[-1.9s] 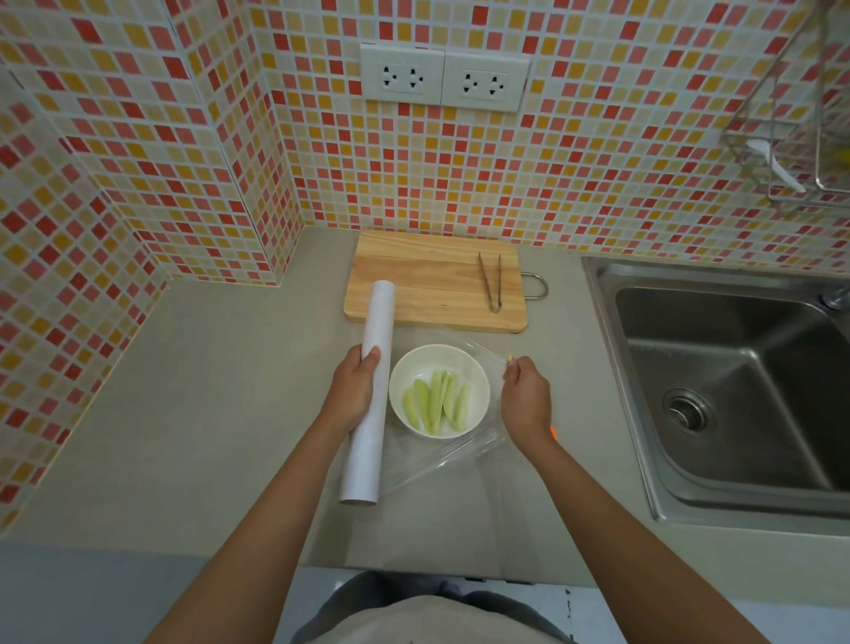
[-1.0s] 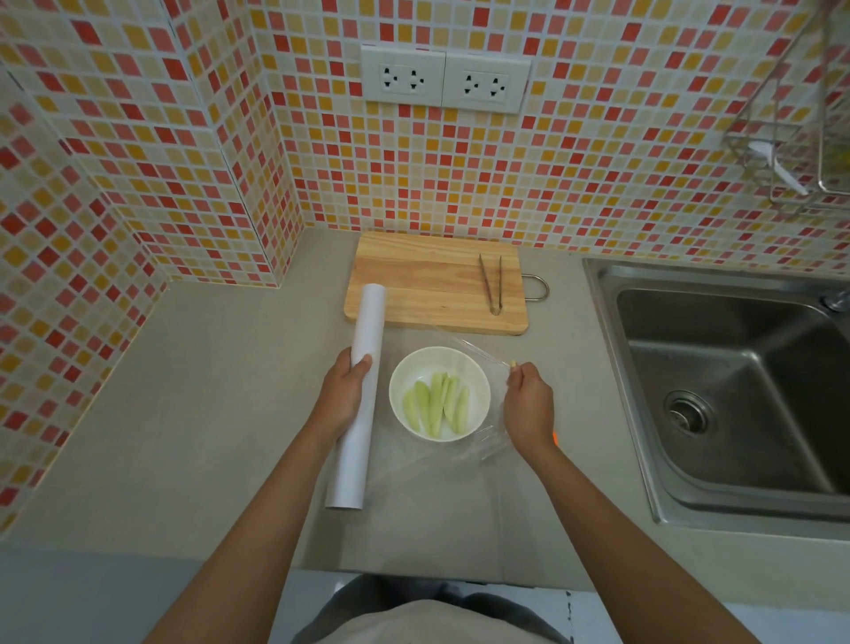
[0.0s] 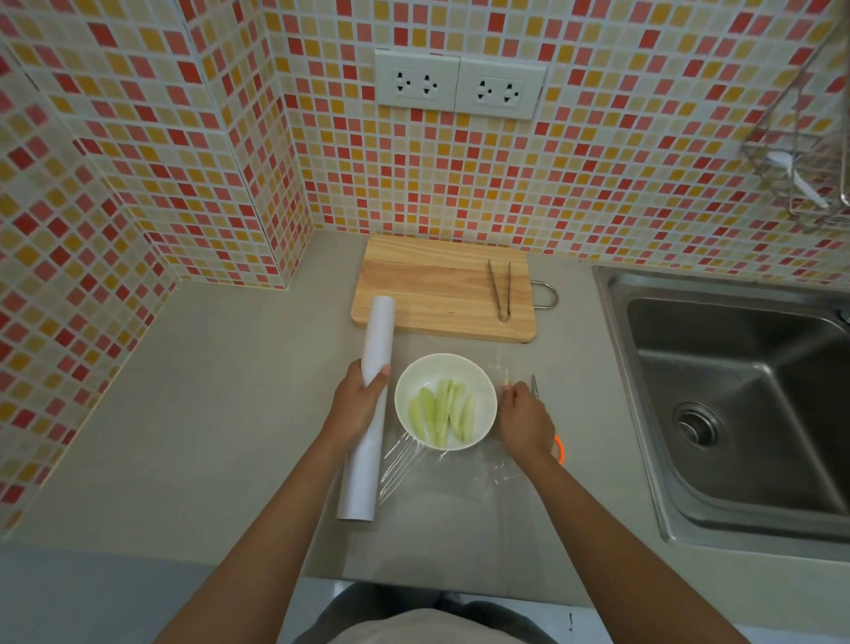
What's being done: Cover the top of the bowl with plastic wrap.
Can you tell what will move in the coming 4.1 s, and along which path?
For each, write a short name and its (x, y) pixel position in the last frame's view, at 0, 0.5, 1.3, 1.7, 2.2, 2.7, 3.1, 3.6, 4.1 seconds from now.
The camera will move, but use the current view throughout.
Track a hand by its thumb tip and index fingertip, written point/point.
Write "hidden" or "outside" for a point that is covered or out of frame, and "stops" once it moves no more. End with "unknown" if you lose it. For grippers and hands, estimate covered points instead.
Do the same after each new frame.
left hand: (384, 366)/(377, 365) (383, 363)/(375, 360) (383, 362)/(379, 368) (376, 363)/(379, 365) (376, 364)/(379, 365) (377, 360)/(380, 361) (379, 356)/(383, 361) (369, 356)/(377, 364) (353, 357)/(367, 366)
right hand: (512, 387)/(511, 404) (526, 384)/(510, 398) (484, 375)/(475, 357) (485, 374)/(477, 360) (493, 366)/(466, 362) (470, 369)/(473, 344) (476, 359)/(474, 345) (467, 371)/(473, 350) (464, 374)/(472, 350)

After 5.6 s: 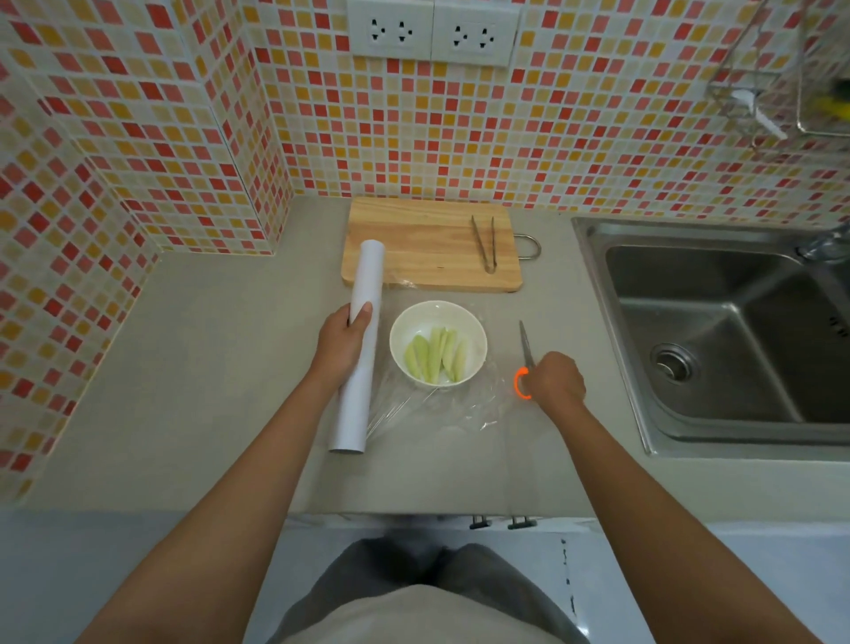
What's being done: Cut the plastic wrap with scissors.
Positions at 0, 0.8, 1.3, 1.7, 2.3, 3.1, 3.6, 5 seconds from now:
orange-handled scissors: (530, 365) (479, 347) (400, 427) (406, 471) (375, 434) (371, 429) (373, 414) (376, 374)
left hand: (367, 305)/(370, 327) (365, 306)/(359, 330) (366, 305)/(365, 326) (368, 301)/(364, 326) (361, 299)/(356, 325) (360, 298)/(359, 324) (359, 302)/(354, 330) (356, 302)/(352, 331)
right hand: (526, 381)/(534, 380) (474, 363)/(481, 373) (386, 433)/(390, 453) (394, 461)/(403, 509) (366, 426)/(363, 466) (362, 421)/(361, 462) (361, 405)/(367, 449) (365, 367)/(374, 408)

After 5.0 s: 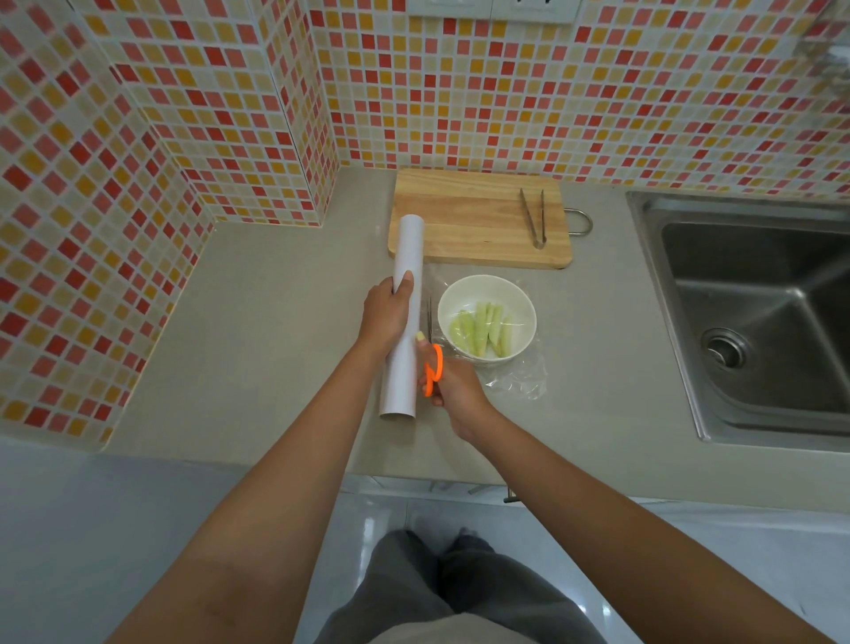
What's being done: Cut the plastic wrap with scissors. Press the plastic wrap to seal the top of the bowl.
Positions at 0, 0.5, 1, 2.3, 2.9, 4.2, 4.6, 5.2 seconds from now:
white roll of plastic wrap: (405, 315) (406, 314) (404, 312) (406, 309) (405, 311) (381, 338) (377, 345) (362, 354)
orange-handled scissors: (432, 344) (432, 327) (430, 319) (434, 272) (437, 251) (576, 293) (581, 333) (584, 341)
left hand: (407, 274)/(403, 302) (408, 272)/(407, 301) (407, 270)/(407, 298) (410, 264)/(416, 293) (408, 269)/(417, 289) (390, 297)/(374, 308) (390, 316)/(364, 308) (374, 331)/(344, 318)
right hand: (418, 337)/(427, 377) (418, 317)/(425, 354) (415, 307)/(423, 346) (417, 256)/(426, 293) (415, 235)/(431, 269) (575, 297)/(573, 325) (581, 344)/(588, 355) (585, 351)/(590, 354)

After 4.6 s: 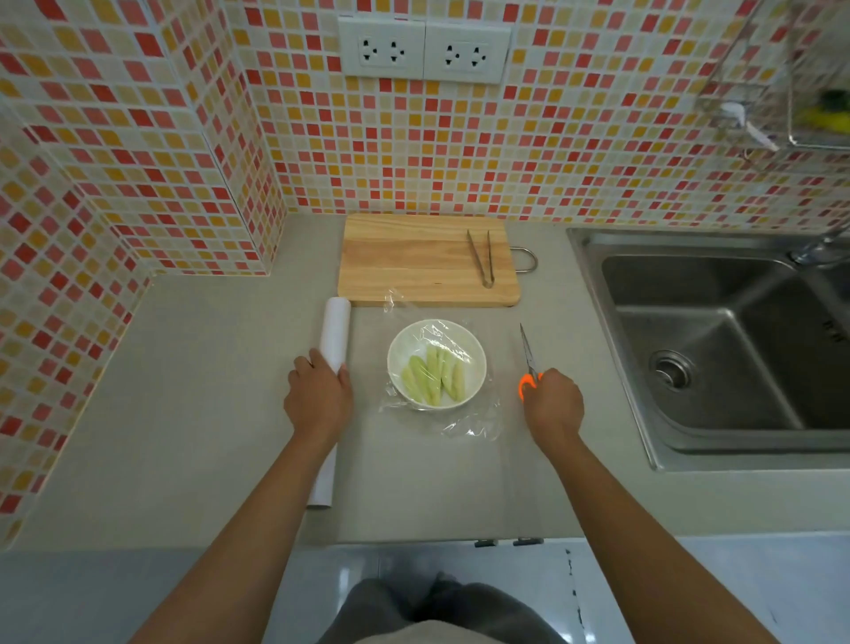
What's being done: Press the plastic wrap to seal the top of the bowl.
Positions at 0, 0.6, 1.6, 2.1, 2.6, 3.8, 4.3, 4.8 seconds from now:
white roll of plastic wrap: (328, 398) (312, 410) stops
left hand: (340, 367)/(313, 360) (325, 384)/(292, 372) (397, 328)/(402, 344) (377, 341)/(386, 355) (373, 337)/(378, 355) (361, 313)/(380, 327) (403, 312)/(420, 319) (366, 328)/(384, 319)
right hand: (533, 382)/(541, 392) (538, 389)/(543, 391) (468, 329)/(466, 320) (465, 338)/(459, 334) (468, 336)/(456, 338) (493, 321)/(468, 327) (470, 311)/(440, 334) (491, 311)/(467, 315)

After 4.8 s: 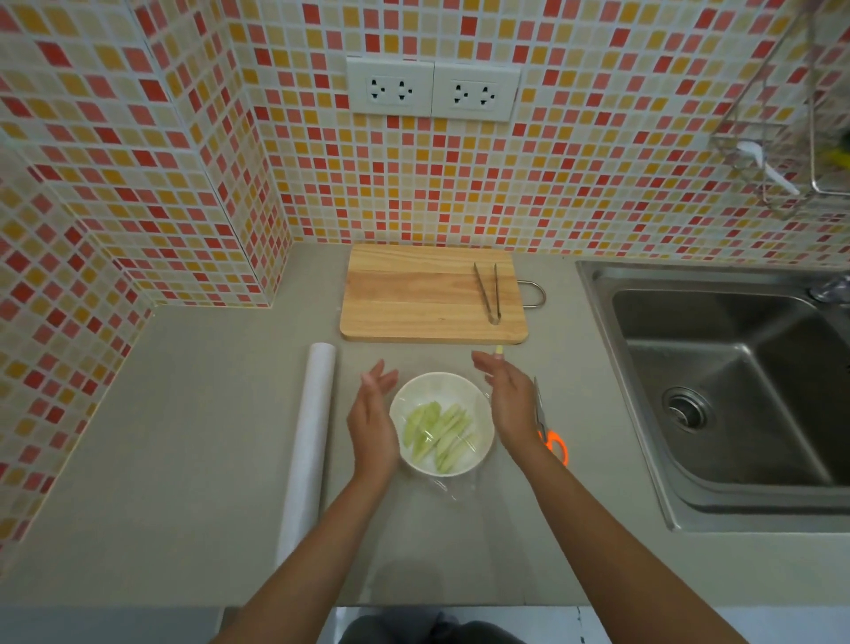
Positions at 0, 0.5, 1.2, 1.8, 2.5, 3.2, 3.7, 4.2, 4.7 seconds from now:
left hand: (366, 373)/(386, 360) (381, 353)/(405, 352) (400, 380)/(403, 397) (406, 378)/(407, 401) (400, 368)/(403, 398) (399, 386)/(397, 386) (386, 371)/(398, 362) (392, 376)/(402, 361) (402, 379)/(407, 358)
right hand: (497, 355)/(472, 357) (496, 374)/(463, 393) (476, 366)/(456, 363) (476, 369)/(455, 374) (481, 372)/(458, 378) (485, 372)/(463, 386) (489, 374)/(466, 375) (484, 373)/(459, 373) (501, 370)/(469, 367)

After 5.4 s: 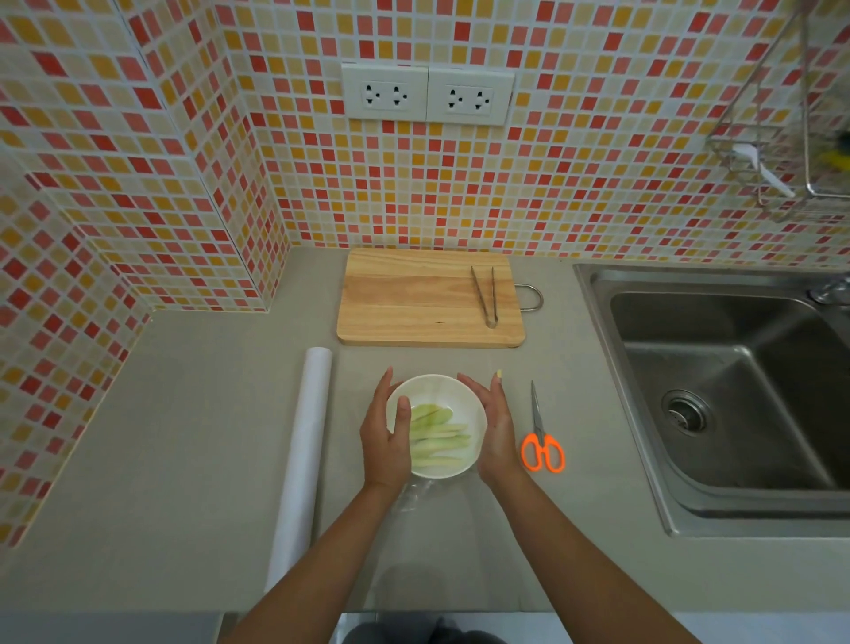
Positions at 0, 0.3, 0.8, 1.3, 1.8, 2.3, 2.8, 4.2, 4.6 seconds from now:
left hand: (403, 395)/(396, 369) (407, 388)/(398, 362) (375, 406)/(374, 386) (381, 376)/(395, 361) (388, 379)/(393, 363) (389, 382)/(395, 366) (393, 383)/(397, 365) (393, 385)/(396, 367) (387, 374)/(402, 362)
right hand: (493, 375)/(454, 381) (492, 376)/(448, 397) (490, 385)/(453, 405) (477, 366)/(454, 366) (484, 363)/(446, 384) (460, 385)/(464, 392) (463, 382)/(465, 390) (458, 372)/(444, 372) (471, 375)/(445, 377)

